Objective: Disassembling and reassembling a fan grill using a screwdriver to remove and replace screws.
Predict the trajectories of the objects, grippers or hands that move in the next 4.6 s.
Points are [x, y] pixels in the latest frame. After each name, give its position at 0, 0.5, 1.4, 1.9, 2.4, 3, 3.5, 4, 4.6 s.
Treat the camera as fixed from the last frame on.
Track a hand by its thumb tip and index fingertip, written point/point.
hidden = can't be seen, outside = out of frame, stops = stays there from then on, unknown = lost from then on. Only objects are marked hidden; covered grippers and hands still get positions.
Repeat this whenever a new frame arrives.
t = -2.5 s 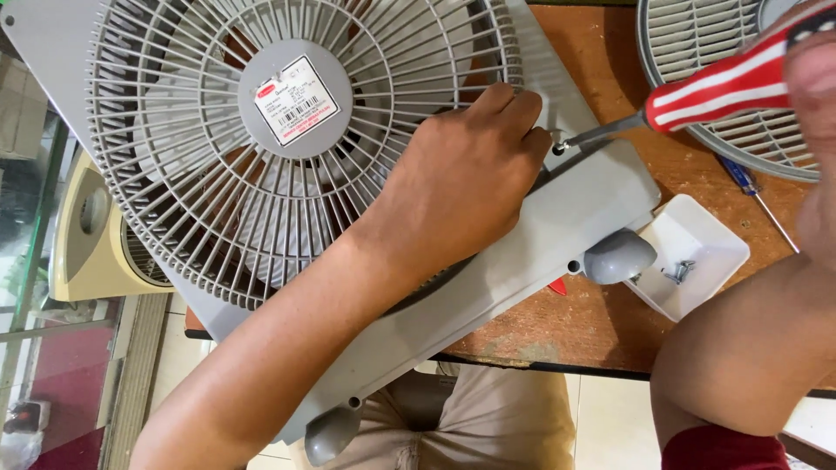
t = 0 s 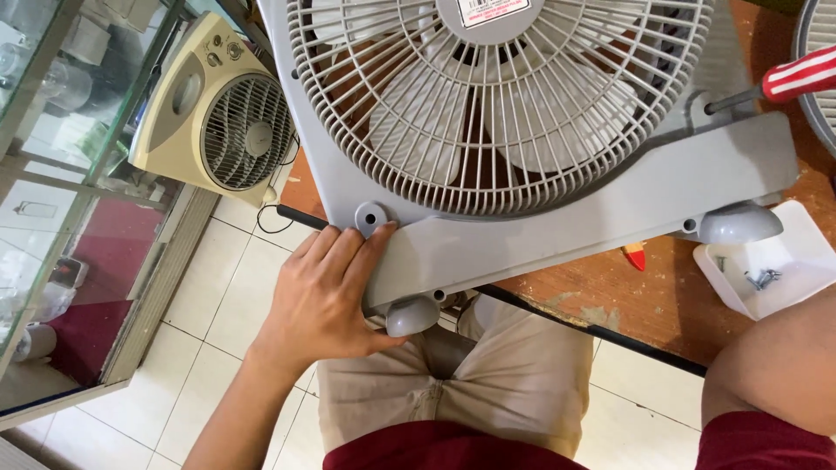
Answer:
stars-and-stripes screwdriver: hidden hidden outside [834, 77] outside outside outside outside outside
grey box fan: [503, 78] [502, 76] [483, 65] [490, 52] [494, 51] [493, 49] [491, 49] [492, 52] [502, 43]
left hand: [424, 337]/[387, 225] [431, 316]/[387, 220] [684, 80]/[710, 81] [705, 82]/[707, 95] [771, 124]/[770, 50] [776, 126]/[769, 60] [760, 126]/[752, 71] [765, 126]/[751, 75] [783, 123]/[765, 77]

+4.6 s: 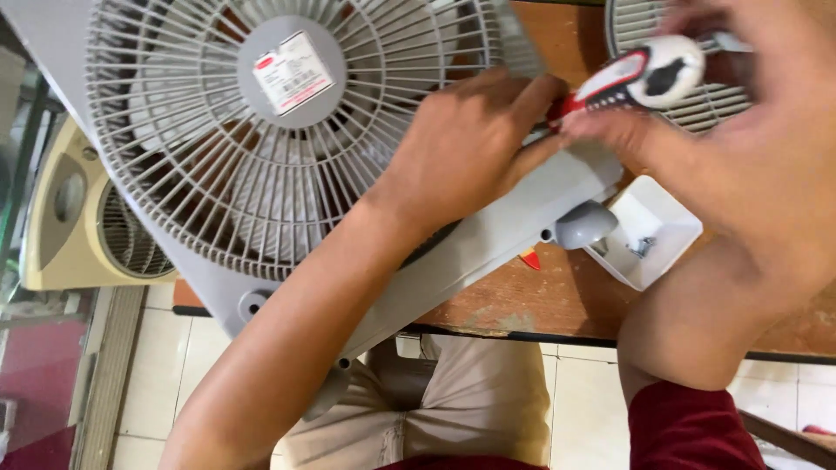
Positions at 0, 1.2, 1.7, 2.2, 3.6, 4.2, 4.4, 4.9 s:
left hand: [573, 138]/[551, 99] [564, 135]/[546, 101] [568, 132]/[550, 100] [572, 138]/[548, 102] [495, 123]/[542, 96] [501, 117]/[543, 93] stops
right hand: [568, 127]/[647, 17] [575, 114]/[651, 14] [578, 120]/[626, 29] [553, 135]/[626, 20] [560, 121]/[627, 12] [568, 108]/[647, 16] [574, 135]/[611, 33] [574, 121]/[644, 17]

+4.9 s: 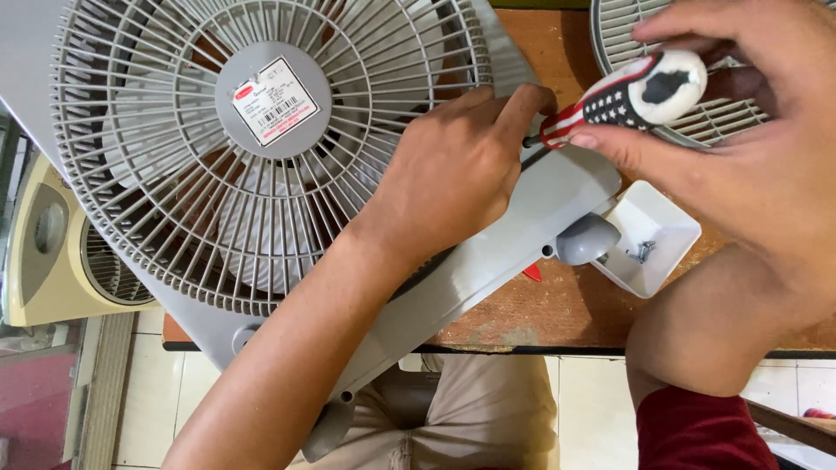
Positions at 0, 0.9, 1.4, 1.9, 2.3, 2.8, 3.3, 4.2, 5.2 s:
stars-and-stripes screwdriver: [611, 104] [605, 108] [603, 114] [609, 107] [612, 105] [607, 110] [611, 112] [595, 114] [590, 113]
right hand: [570, 141]/[638, 33] [601, 135]/[653, 31] [587, 161]/[610, 46] [586, 145]/[637, 40] [590, 147]/[638, 43] [596, 170]/[626, 38] [597, 151]/[634, 58] [550, 159]/[597, 53] [569, 99]/[602, 68]

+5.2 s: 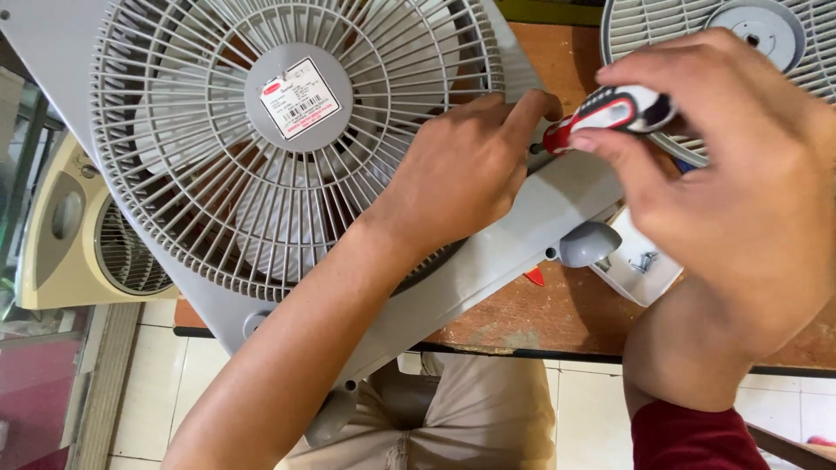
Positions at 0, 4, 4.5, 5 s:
stars-and-stripes screwdriver: [597, 117] [786, 254] [770, 237] [733, 279]
grey box fan: [323, 137] [328, 145] [328, 145] [319, 170]
left hand: [508, 142]/[543, 114] [613, 238]/[575, 220] [598, 236]/[569, 214] unknown
right hand: [578, 104]/[610, 76] outside outside outside

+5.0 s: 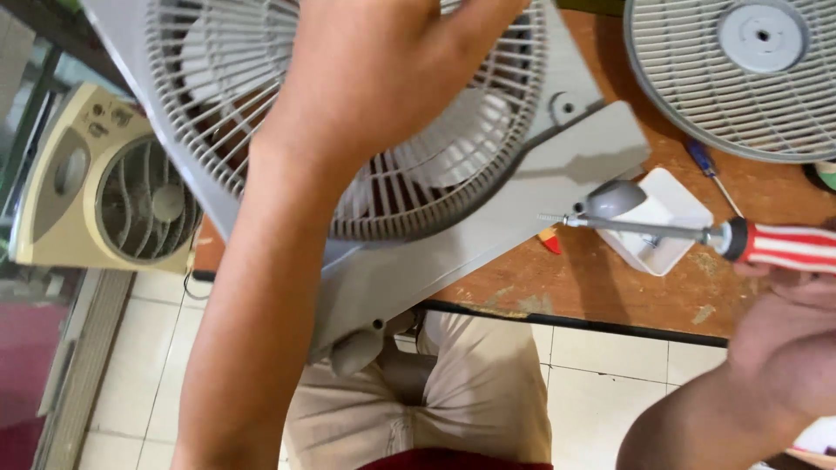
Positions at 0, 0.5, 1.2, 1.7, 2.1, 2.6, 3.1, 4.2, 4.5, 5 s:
stars-and-stripes screwdriver: [738, 240] [586, 268] [491, 232] [398, 233] [339, 256] [234, 284] [204, 295] [232, 309] [207, 320] [231, 302]
grey box fan: [363, 94] [355, 116] [349, 109] [347, 100] [346, 96] [338, 100] [342, 103] [346, 105] stops
small metal screw: [554, 217] [416, 280] [341, 267] [262, 265] [226, 276] hidden hidden hidden hidden hidden
right hand: outside [728, 343]/[678, 248] [555, 226]/[549, 206] [406, 238]/[457, 186] [331, 278]/[373, 204] [244, 324]/[187, 264] [230, 360]/[184, 276] [220, 355]/[220, 274] [205, 358]/[181, 292] [239, 333]/[201, 277]

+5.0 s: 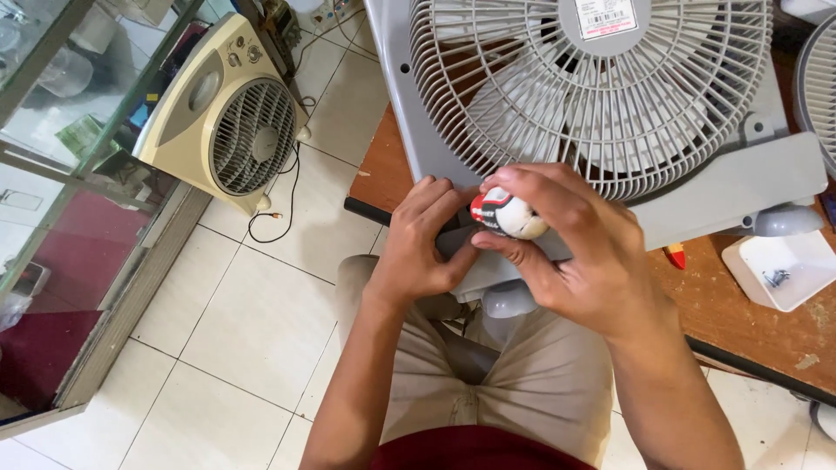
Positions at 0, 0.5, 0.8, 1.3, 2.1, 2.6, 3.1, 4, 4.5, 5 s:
left hand: [482, 230]/[483, 202] [470, 216]/[471, 215] [470, 218]/[465, 223] [473, 221]/[462, 224] [478, 218]/[474, 214] [469, 224]/[467, 219] [473, 219]/[478, 207] [482, 221]/[481, 203] [476, 221]/[473, 216] [476, 220]/[480, 203]
right hand: [477, 245]/[510, 179] [494, 254]/[509, 187] [491, 249]/[504, 194] [503, 252]/[536, 153] [481, 254]/[540, 151] [492, 254]/[534, 154] [498, 240]/[535, 120] [482, 246]/[528, 175] [479, 254]/[491, 182] [460, 259]/[506, 175]

